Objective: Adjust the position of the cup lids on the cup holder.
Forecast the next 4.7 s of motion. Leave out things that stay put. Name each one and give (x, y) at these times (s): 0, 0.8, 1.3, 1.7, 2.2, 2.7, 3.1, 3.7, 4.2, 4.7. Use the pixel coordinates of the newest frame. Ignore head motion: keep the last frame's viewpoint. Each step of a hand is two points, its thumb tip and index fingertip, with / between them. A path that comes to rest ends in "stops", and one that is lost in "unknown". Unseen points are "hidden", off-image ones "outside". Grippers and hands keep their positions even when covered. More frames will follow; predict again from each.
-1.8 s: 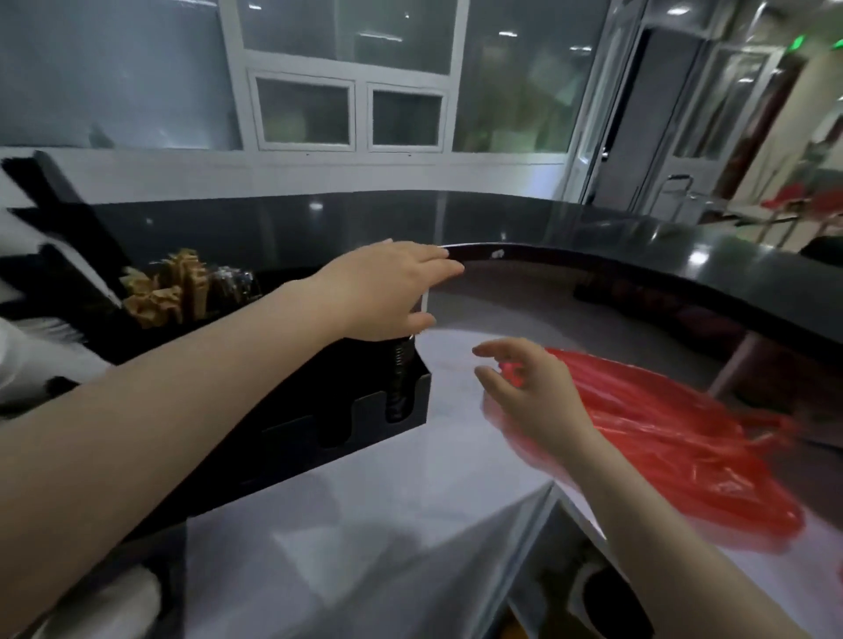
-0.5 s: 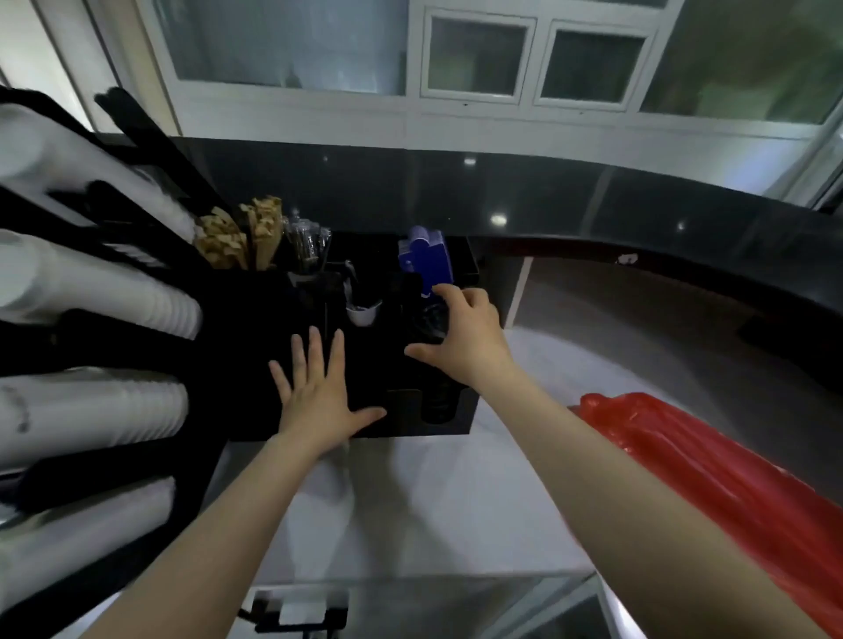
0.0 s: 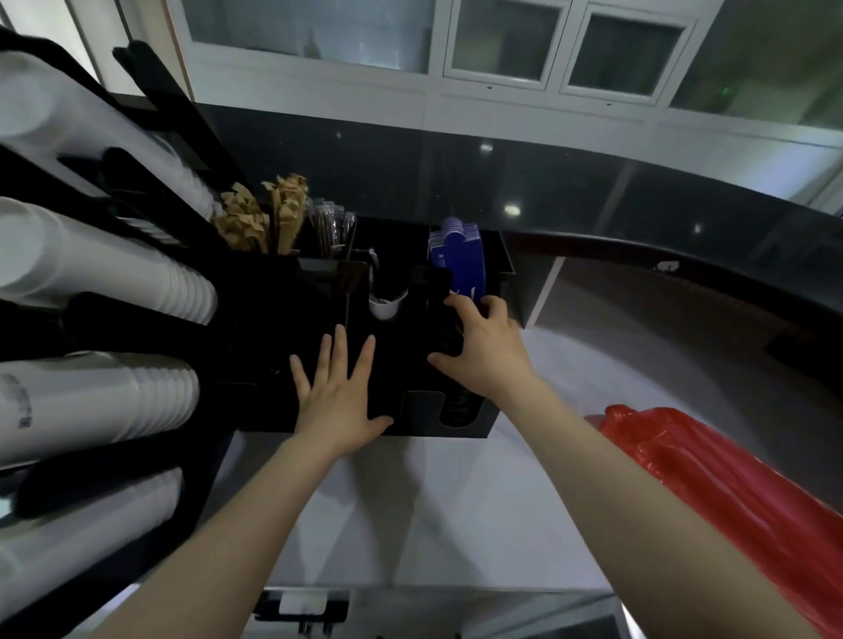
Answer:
stack of black cup lids: (457, 329) (452, 304) (371, 342) (380, 363) (374, 348) (368, 330) (286, 333) (279, 382) hidden hidden
left hand: (392, 414)/(366, 329) (386, 412)/(355, 326) (335, 408)/(297, 336) (340, 419)/(309, 344) (341, 427)/(319, 351) (313, 414)/(276, 341) (290, 442)/(241, 370) (265, 441)/(236, 372) (279, 435)/(240, 367) (359, 429)/(344, 365)
right hand: (433, 352)/(450, 293) (434, 328)/(458, 256) (357, 376)/(353, 311) (367, 404)/(366, 339) (376, 404)/(363, 340) (364, 368)/(367, 290) (279, 372)/(285, 293) (276, 418)/(273, 353) (291, 407)/(290, 381) (448, 386)/(452, 324)

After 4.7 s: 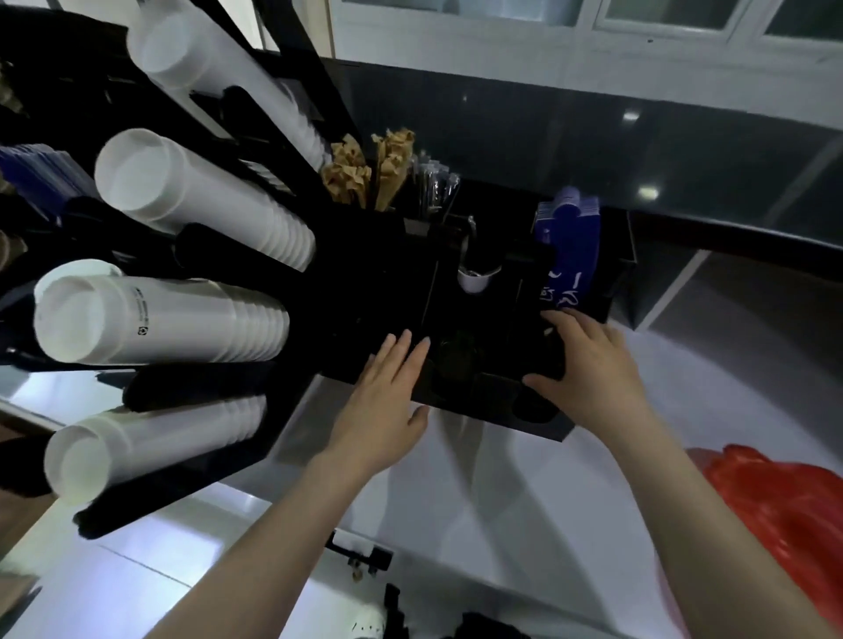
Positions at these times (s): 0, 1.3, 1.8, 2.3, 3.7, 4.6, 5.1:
stack of black cup lids: (557, 348) (585, 314) (429, 285) (360, 321) (42, 250) outside (66, 323)
left hand: (425, 400)/(421, 333) (431, 411)/(429, 342) (361, 403)/(330, 340) (365, 455)/(329, 401) (76, 379)/outside outside (12, 373)/(31, 314)
right hand: (528, 378)/(547, 311) (556, 347)/(593, 283) (410, 328)/(433, 240) (360, 357)/(364, 280) (46, 350)/(43, 160) outside (65, 342)/(82, 281)

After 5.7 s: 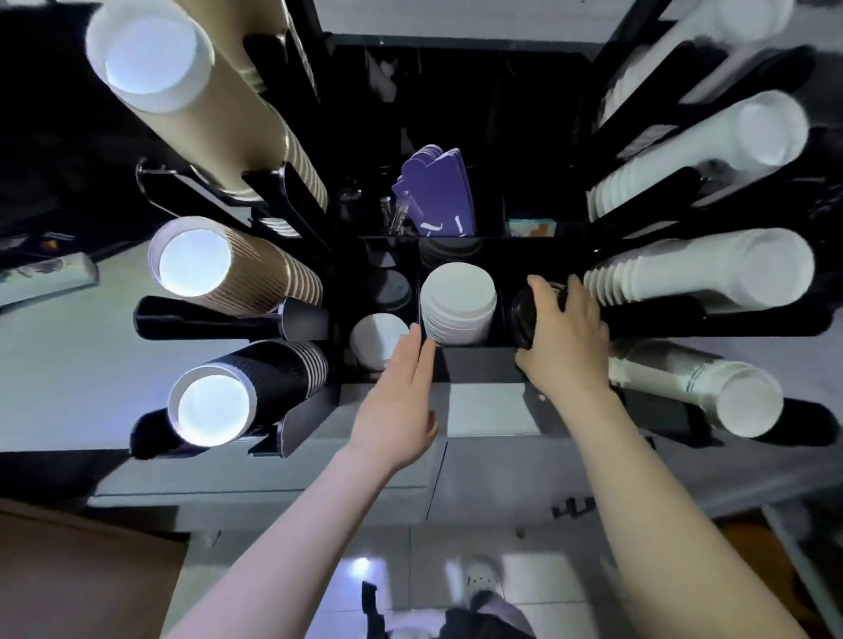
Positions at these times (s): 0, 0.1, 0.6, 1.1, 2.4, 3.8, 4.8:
stack of white cup lids: (458, 300) (458, 300) (458, 300) (458, 300) (457, 294) (378, 324) (386, 295)
left hand: (434, 408)/(427, 331) (433, 407)/(428, 330) (425, 407)/(428, 332) (426, 406)/(427, 330) (427, 413)/(419, 340) (393, 400)/(370, 339) (397, 382)/(350, 314)
right hand: (524, 349)/(537, 275) (528, 340)/(546, 268) (530, 341)/(523, 273) (544, 349)/(529, 299) (450, 323)/(467, 258) (389, 341)/(383, 295) (378, 326)/(388, 281)

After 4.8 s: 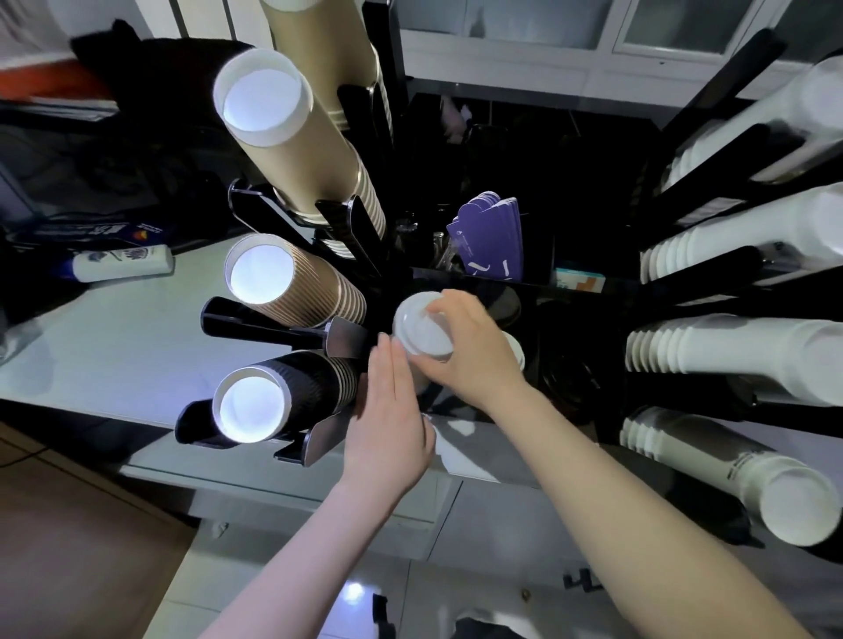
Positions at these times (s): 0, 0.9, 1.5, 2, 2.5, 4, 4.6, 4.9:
stack of white cup lids: (424, 325) (412, 351) stops
left hand: (421, 412)/(388, 339) (435, 415)/(434, 346) (448, 423)/(449, 347) (453, 436)/(456, 360) (515, 419)/(522, 342) outside outside outside
right hand: (412, 354)/(428, 313) (479, 379)/(473, 352) (560, 421)/(553, 362) (560, 424)/(556, 367) (590, 390)/(586, 342) outside outside outside

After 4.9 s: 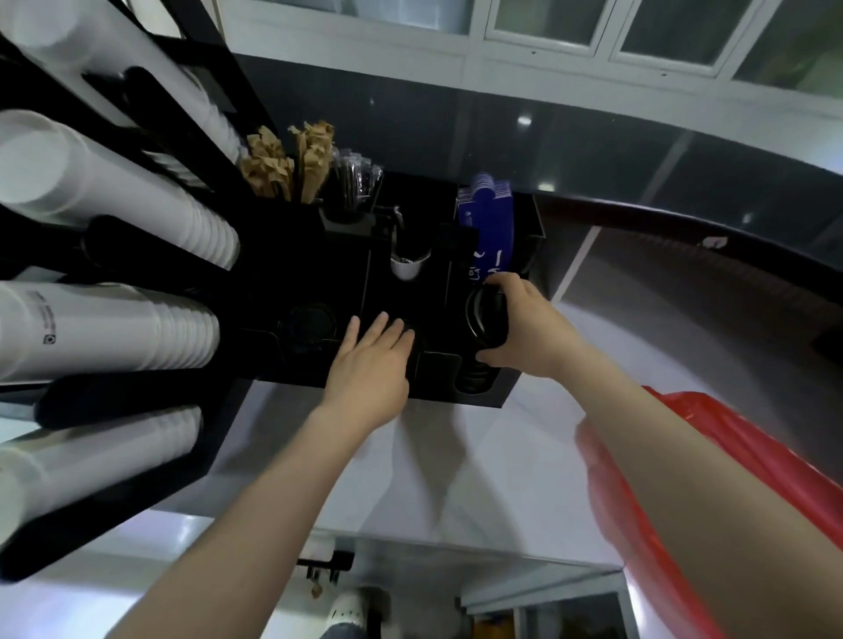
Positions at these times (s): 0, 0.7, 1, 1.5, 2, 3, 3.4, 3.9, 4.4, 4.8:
stack of black cup lids: (486, 314) (507, 309) (509, 353) (381, 476) outside outside outside (46, 348) (84, 354) (72, 358)
left hand: (394, 366)/(409, 318) (401, 367)/(418, 315) (394, 397)/(414, 331) (298, 557)/(315, 463) unknown
right hand: (479, 357)/(488, 278) (491, 348)/(516, 271) (493, 392)/(517, 313) (356, 546)/(366, 399) outside outside outside/(11, 320) (24, 375)/(56, 305) (61, 403)/(87, 309) (47, 391)/(69, 333)

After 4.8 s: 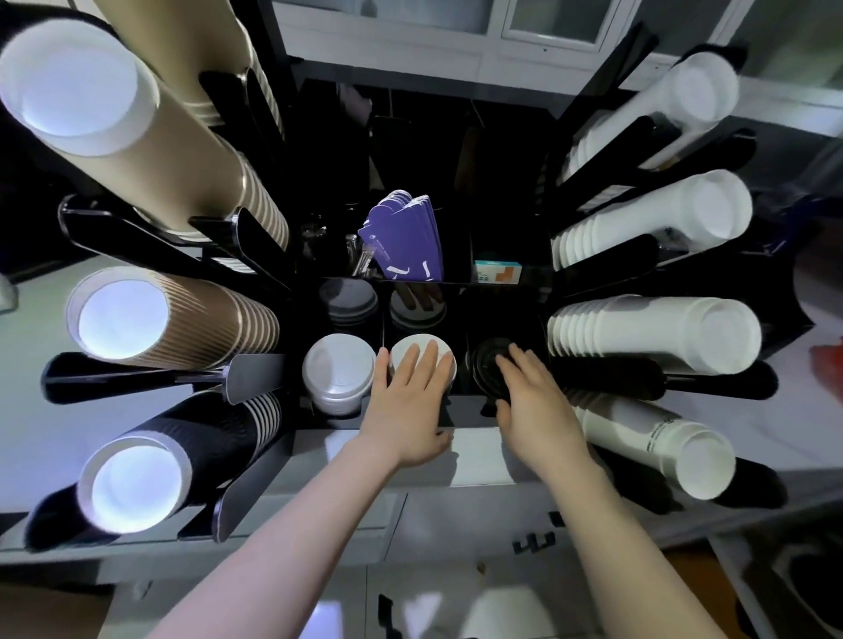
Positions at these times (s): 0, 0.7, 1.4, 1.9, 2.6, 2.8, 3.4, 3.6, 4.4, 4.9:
left hand: (451, 425)/(447, 343) (444, 425)/(446, 343) (599, 419)/(636, 334) outside (766, 366)/(763, 316) (735, 345)/(738, 302) (700, 347)/(685, 316) (698, 346)/(701, 311) (698, 328)/(646, 291) (678, 341)/(640, 305)
right hand: (499, 398)/(501, 346) (501, 411)/(497, 350) (684, 397)/(677, 353) outside (829, 367)/(837, 322) (798, 347)/(784, 306) (773, 340)/(742, 312) (777, 340)/(747, 308) (773, 324)/(750, 291) (769, 326)/(744, 295)

